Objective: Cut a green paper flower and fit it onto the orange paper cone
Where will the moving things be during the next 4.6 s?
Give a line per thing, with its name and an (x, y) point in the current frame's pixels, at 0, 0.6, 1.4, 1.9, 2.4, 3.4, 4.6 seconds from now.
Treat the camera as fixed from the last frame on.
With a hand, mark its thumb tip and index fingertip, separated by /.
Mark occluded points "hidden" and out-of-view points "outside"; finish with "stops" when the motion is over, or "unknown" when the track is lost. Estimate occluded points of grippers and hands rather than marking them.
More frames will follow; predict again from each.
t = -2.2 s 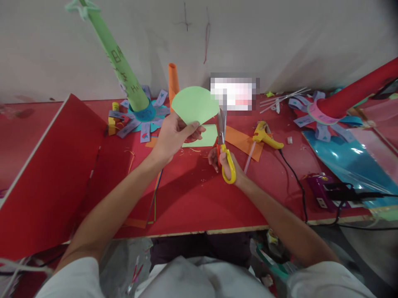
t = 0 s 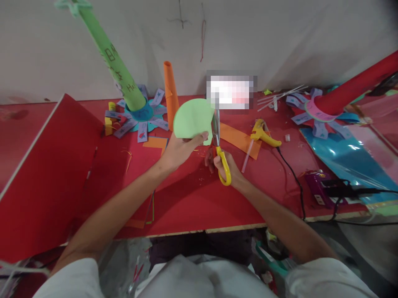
fan-shaped folded green paper: (193, 118) (192, 115) (192, 107) (195, 110) (196, 111) (194, 109) (187, 100)
left hand: (211, 133)/(202, 132) (208, 132)/(200, 128) (204, 124)/(194, 134) (209, 127)/(200, 140) (210, 128)/(201, 140) (206, 126)/(198, 137) (199, 119)/(190, 126)

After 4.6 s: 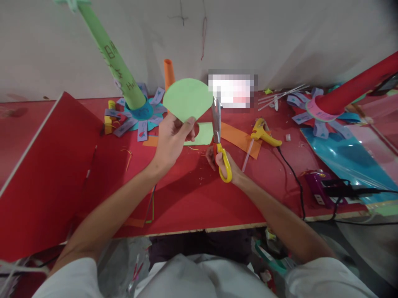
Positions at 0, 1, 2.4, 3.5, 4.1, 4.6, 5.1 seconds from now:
fan-shaped folded green paper: (188, 99) (192, 109) (193, 110) (206, 127) (210, 134) (204, 125) (193, 107)
yellow-handled scissors: (219, 141) (219, 140) (222, 141) (248, 129) (254, 132) (247, 131) (229, 134)
left hand: (199, 118)/(190, 125) (206, 124)/(198, 137) (206, 128)/(199, 141) (206, 144)/(199, 149) (205, 151)/(199, 153) (203, 133)/(193, 140) (200, 126)/(192, 128)
right hand: (217, 154)/(209, 158) (216, 153)/(212, 159) (218, 154)/(214, 157) (218, 145)/(220, 143) (222, 142)/(226, 146) (218, 146)/(222, 151) (214, 150)/(213, 152)

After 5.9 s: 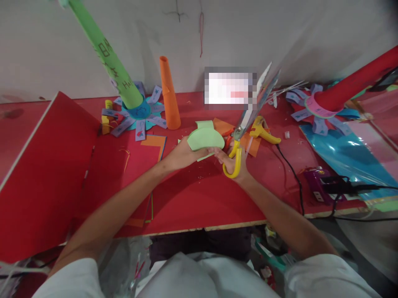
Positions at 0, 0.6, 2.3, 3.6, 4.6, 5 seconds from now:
fan-shaped folded green paper: (206, 139) (189, 124) (176, 120) stops
yellow-handled scissors: (240, 132) (224, 137) (208, 145) stops
left hand: (217, 149)/(216, 147) (200, 127)/(192, 136) (193, 120)/(190, 140) (194, 119)/(191, 136) (194, 123)/(193, 143) (193, 120)/(192, 141)
right hand: (213, 147)/(218, 150) (218, 150)/(208, 160) (208, 163)/(202, 165) (207, 164)/(201, 165) (208, 163)/(202, 165) (210, 162)/(200, 166)

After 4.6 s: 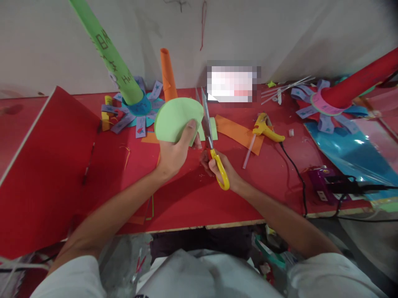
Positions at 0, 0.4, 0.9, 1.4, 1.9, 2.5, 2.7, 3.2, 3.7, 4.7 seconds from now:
fan-shaped folded green paper: (178, 118) (176, 117) (178, 117) (178, 118) (178, 119) (178, 115) (177, 114) (179, 112) (178, 109) (183, 105)
left hand: (196, 119)/(195, 141) (195, 117)/(194, 139) (197, 117)/(194, 139) (197, 117)/(195, 140) (197, 118)/(195, 140) (195, 116)/(189, 138) (195, 117)/(189, 137) (197, 118)/(189, 136) (194, 117)/(188, 132) (196, 115)/(181, 132)

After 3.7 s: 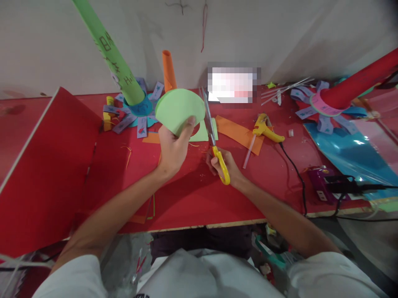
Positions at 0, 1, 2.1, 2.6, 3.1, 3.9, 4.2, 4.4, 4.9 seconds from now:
fan-shaped folded green paper: (180, 109) (184, 105) (187, 99) (189, 98) (188, 96) (188, 97) (189, 99) (191, 101) (187, 98)
left hand: (196, 117)/(189, 132) (197, 115)/(182, 132) (194, 111)/(181, 124) (192, 107)/(180, 124) (191, 105)/(179, 123) (189, 106)/(177, 121) (190, 106)/(176, 121) (195, 109)/(177, 123) (183, 101)/(173, 121)

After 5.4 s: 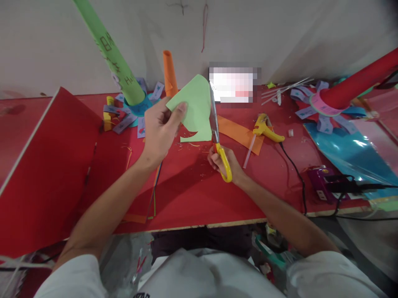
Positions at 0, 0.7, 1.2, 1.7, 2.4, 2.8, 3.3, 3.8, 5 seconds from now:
fan-shaped folded green paper: (192, 103) (192, 106) (192, 109) (190, 110) (190, 112) (192, 116) (186, 114) (175, 108) (174, 112)
yellow-handled scissors: (218, 137) (218, 137) (217, 137) (217, 138) (217, 137) (216, 137) (215, 138) hidden (211, 143)
left hand: (189, 104)/(174, 121) (189, 104)/(174, 123) (184, 102)/(172, 120) (183, 101)/(169, 119) (187, 102)/(168, 121) (191, 104)/(175, 119) (185, 100)/(171, 115) (174, 98)/(157, 108) (178, 98)/(157, 111)

